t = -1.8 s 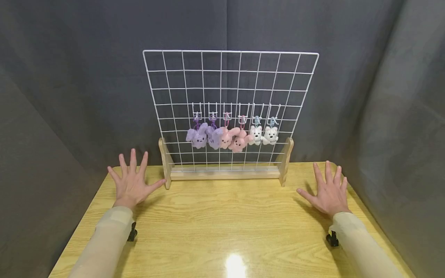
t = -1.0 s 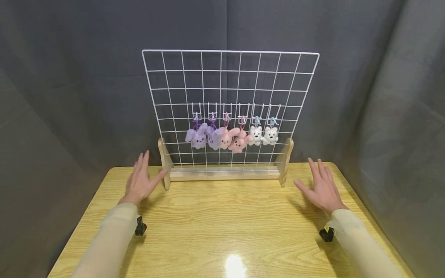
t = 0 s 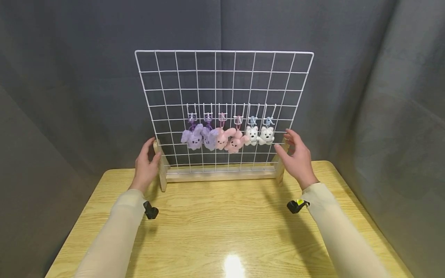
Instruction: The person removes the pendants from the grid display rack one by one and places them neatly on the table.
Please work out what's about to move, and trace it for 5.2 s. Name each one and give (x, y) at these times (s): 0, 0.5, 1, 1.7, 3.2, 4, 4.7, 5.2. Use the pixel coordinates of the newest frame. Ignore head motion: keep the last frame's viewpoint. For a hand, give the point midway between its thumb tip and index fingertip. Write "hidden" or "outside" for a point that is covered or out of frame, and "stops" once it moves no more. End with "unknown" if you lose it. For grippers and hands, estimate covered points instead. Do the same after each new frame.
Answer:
white plush dog pendant: (266, 135) (266, 135) (264, 136) (261, 138) (270, 145) (275, 149) (278, 172) (279, 186)
right hand: (278, 137) (271, 130) (267, 127) (265, 126) (270, 132) (275, 133) (274, 156) (275, 169)

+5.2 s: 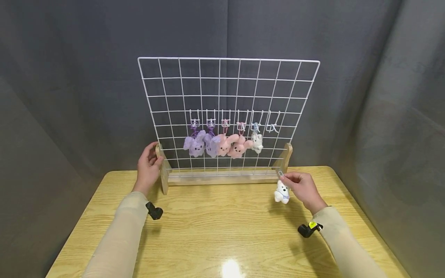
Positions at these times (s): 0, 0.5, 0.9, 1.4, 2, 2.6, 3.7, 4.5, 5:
white plush dog pendant: (282, 193) (282, 203) (282, 207) (282, 210) stops
right hand: (278, 175) (277, 185) (276, 190) (274, 194) (275, 194) (276, 192) (264, 148) (255, 138) (253, 138)

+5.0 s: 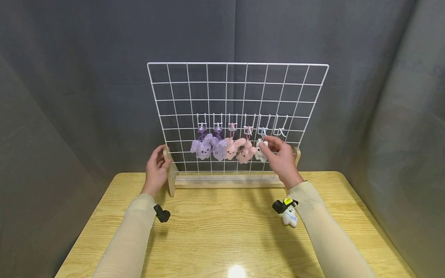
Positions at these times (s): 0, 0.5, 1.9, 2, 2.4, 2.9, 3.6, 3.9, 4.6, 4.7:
white plush dog pendant: (261, 151) (262, 154) (265, 160) (264, 160) (264, 160) (264, 169) (265, 187) (266, 193) (268, 204) (269, 205)
right hand: (260, 141) (261, 141) (263, 142) (263, 142) (264, 142) (263, 150) (262, 169) (262, 176) (263, 188) (263, 189)

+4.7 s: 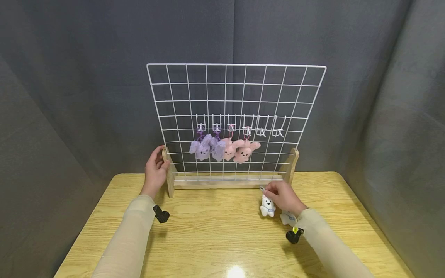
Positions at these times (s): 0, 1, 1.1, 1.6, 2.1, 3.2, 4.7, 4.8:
white plush dog pendant: (268, 205) (270, 214) stops
right hand: (262, 190) (263, 198) (263, 198) (264, 192) (261, 172) (254, 147) (244, 143) (244, 143)

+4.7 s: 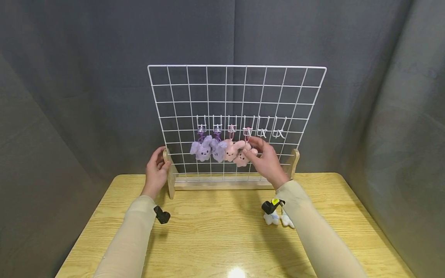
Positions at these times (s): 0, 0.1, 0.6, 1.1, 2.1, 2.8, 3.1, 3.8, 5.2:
pink plush bunny pendant: (243, 156) (243, 158) (245, 160) (248, 168) (251, 174) (250, 182) (251, 185) (250, 196) (251, 215)
right hand: (245, 144) (245, 144) (246, 146) (247, 149) (249, 151) (246, 160) (246, 165) (245, 175) (242, 197)

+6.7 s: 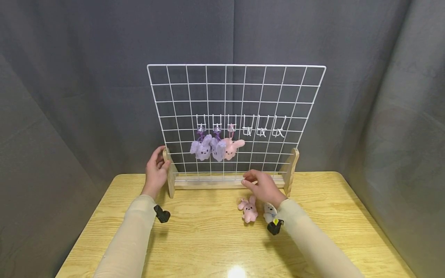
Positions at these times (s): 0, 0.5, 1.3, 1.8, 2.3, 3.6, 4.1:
pink plush bunny pendant: (230, 150) (230, 150) (230, 150) (230, 150) (229, 150) (232, 163) (230, 165)
right hand: (242, 177) (243, 159) (239, 146) (234, 145) (230, 143) (232, 146) (230, 148)

